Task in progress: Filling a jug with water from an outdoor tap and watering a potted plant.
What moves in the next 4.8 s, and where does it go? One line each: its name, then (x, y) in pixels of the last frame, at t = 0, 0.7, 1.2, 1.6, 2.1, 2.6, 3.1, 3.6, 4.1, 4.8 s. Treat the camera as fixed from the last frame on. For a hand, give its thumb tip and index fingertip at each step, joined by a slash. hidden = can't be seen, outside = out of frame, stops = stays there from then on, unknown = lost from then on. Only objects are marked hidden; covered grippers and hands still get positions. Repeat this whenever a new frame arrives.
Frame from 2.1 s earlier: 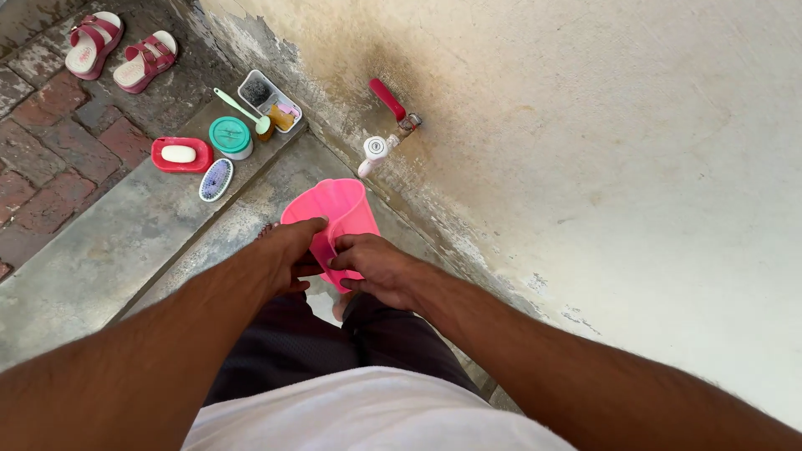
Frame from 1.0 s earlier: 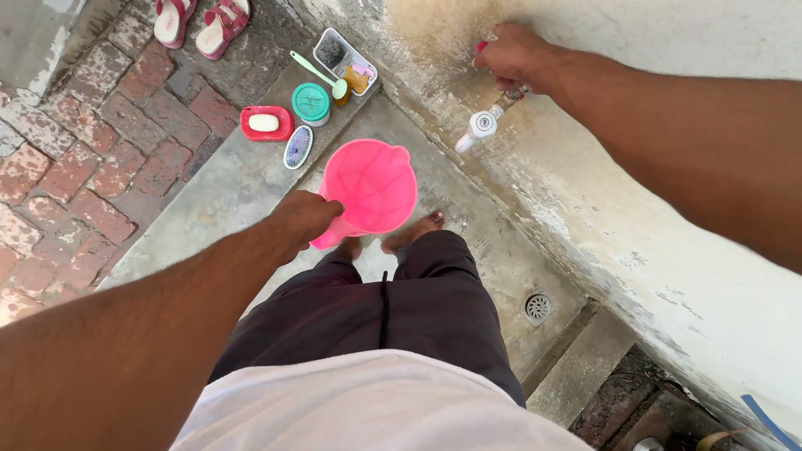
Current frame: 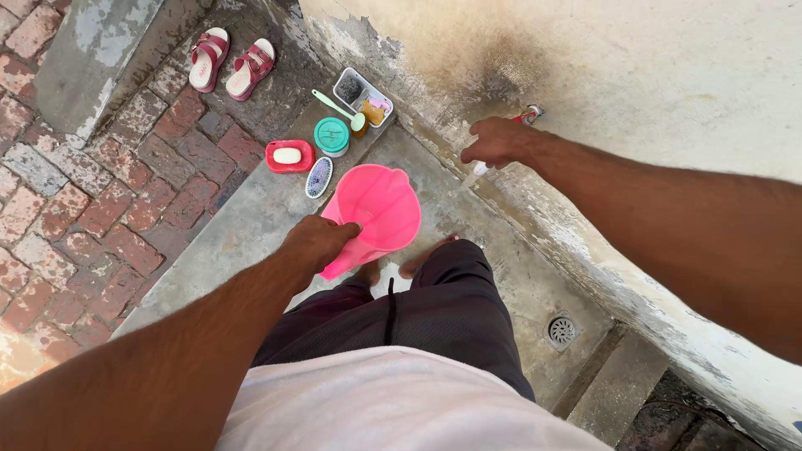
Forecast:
pink plastic jug: (372, 213) (396, 194) (441, 217) (468, 210) (461, 201) (476, 199) (481, 196) (484, 197) (488, 202) (484, 203)
red tap lever: (514, 121) (548, 157) stops
left hand: (358, 228)/(343, 247) (387, 210)/(386, 226) (369, 238)/(357, 251) (352, 238)/(338, 253) stops
right hand: (462, 159)/(475, 139) (396, 227)/(391, 235) (452, 202)/(451, 206) (480, 192)/(477, 201) (482, 192)/(481, 200) (496, 191)/(486, 200) (488, 200)/(488, 206) (482, 210)/(482, 216) (480, 223)/(482, 225) (476, 224)/(478, 226)

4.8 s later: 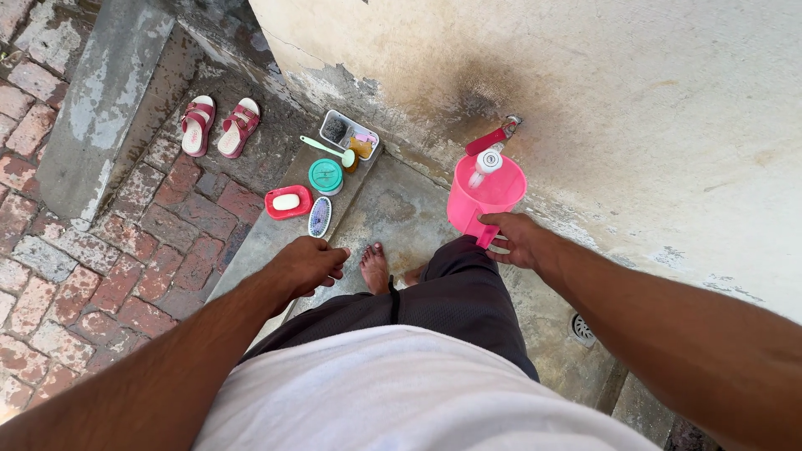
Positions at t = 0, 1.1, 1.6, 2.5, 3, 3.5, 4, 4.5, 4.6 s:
pink plastic jug: (485, 197) (483, 193) (481, 194) (493, 189) (486, 193) (481, 197) (492, 214) (508, 264) (513, 273)
left hand: (348, 251)/(339, 269) (349, 253)/(341, 271) (349, 254)/(341, 273) (351, 257)/(341, 275) (354, 258)/(344, 275) (356, 259)/(346, 277) (361, 255)/(352, 269) (392, 227)/(389, 235) (391, 205)/(389, 212)
right hand: (479, 218)/(483, 221) (477, 219)/(481, 219) (484, 199)/(485, 208) (502, 197)/(501, 205) (494, 205)/(496, 210) (495, 208)/(493, 216) (503, 235)/(500, 239) (521, 290)/(515, 290) (525, 303)/(520, 303)

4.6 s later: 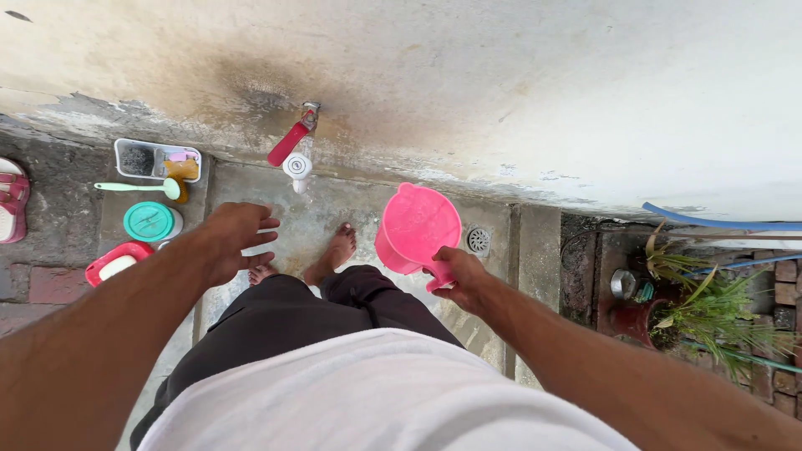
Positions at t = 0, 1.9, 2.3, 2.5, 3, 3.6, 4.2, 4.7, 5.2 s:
pink plastic jug: (417, 231) (461, 286) (454, 308) (455, 324) (426, 375) outside outside outside outside
red tap lever: (287, 144) (287, 144) (287, 144) (292, 170) (262, 174) (262, 174) hidden hidden hidden
right hand: (436, 255)/(433, 257) (468, 319)/(460, 317) (460, 340)/(452, 337) (456, 357)/(448, 352) (419, 409)/(414, 402) outside outside outside outside

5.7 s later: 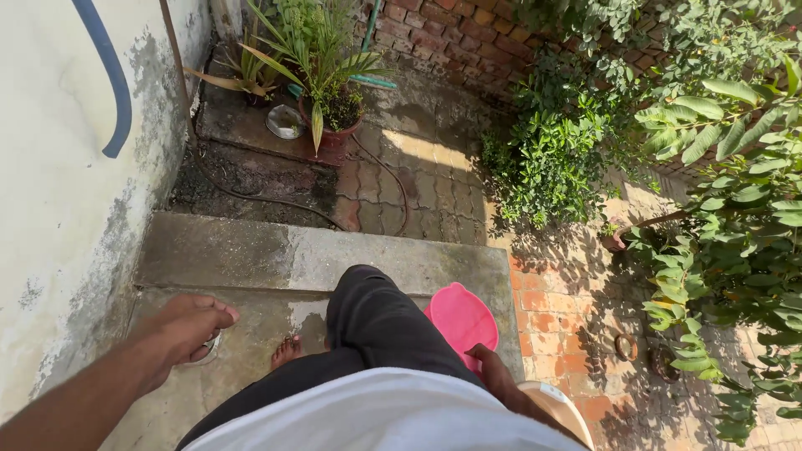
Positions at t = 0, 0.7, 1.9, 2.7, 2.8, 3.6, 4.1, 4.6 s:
pink plastic jug: (461, 323) (440, 191) (437, 52) (436, 42) (435, 44) outside outside outside
left hand: (231, 319)/(232, 321) (270, 213)/(269, 231) (312, 152)/(317, 167) (310, 139)/(313, 153) (309, 138)/(313, 152) (303, 135)/(306, 152) (302, 137)/(307, 156) (291, 110)/(294, 130)
right hand: (470, 350)/(457, 354) (458, 203)/(454, 211) (442, 44)/(442, 49) (440, 33)/(452, 42) (439, 34)/(456, 40) outside outside outside

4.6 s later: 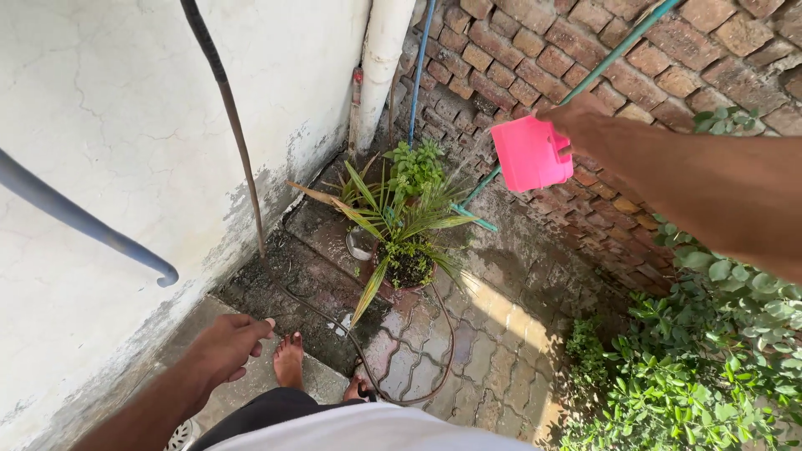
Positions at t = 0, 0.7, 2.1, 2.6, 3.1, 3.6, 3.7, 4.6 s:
pink plastic jug: (531, 153) (551, 152) (456, 368) outside outside outside outside outside
left hand: (269, 322)/(267, 339) (270, 294)/(269, 311) (287, 304)/(280, 318) (339, 300)/(323, 314) (395, 287)/(378, 289) (441, 320)/(425, 318) (464, 335)/(445, 333) outside
right hand: (540, 117)/(551, 121) (535, 132)/(570, 141) (469, 372)/(475, 374) outside unknown

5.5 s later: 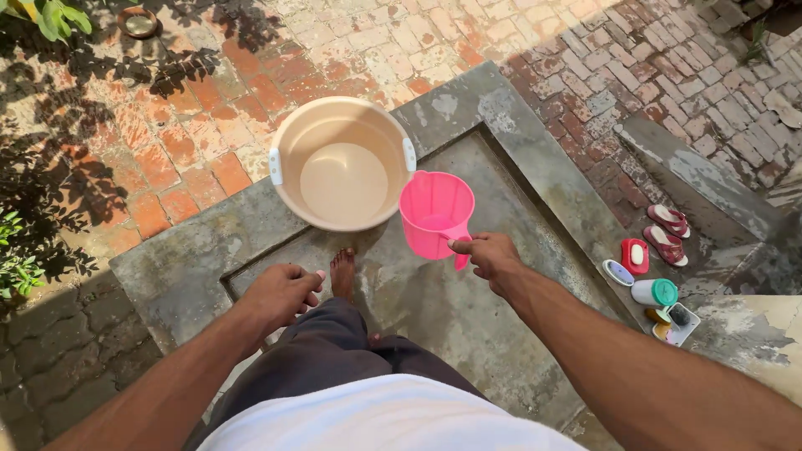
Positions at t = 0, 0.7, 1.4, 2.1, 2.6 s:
pink plastic jug: (436, 215) (358, 106) (366, 131) (366, 131) hidden
left hand: (325, 277)/(320, 298) (309, 183)/(319, 202) (335, 128)/(328, 145) (497, 200)/(479, 210) (663, 238)/(656, 239)
right hand: (450, 248)/(460, 247) (393, 128)/(407, 116) (457, 230)/(455, 234) (637, 350)/(640, 376) (755, 375)/(739, 383)

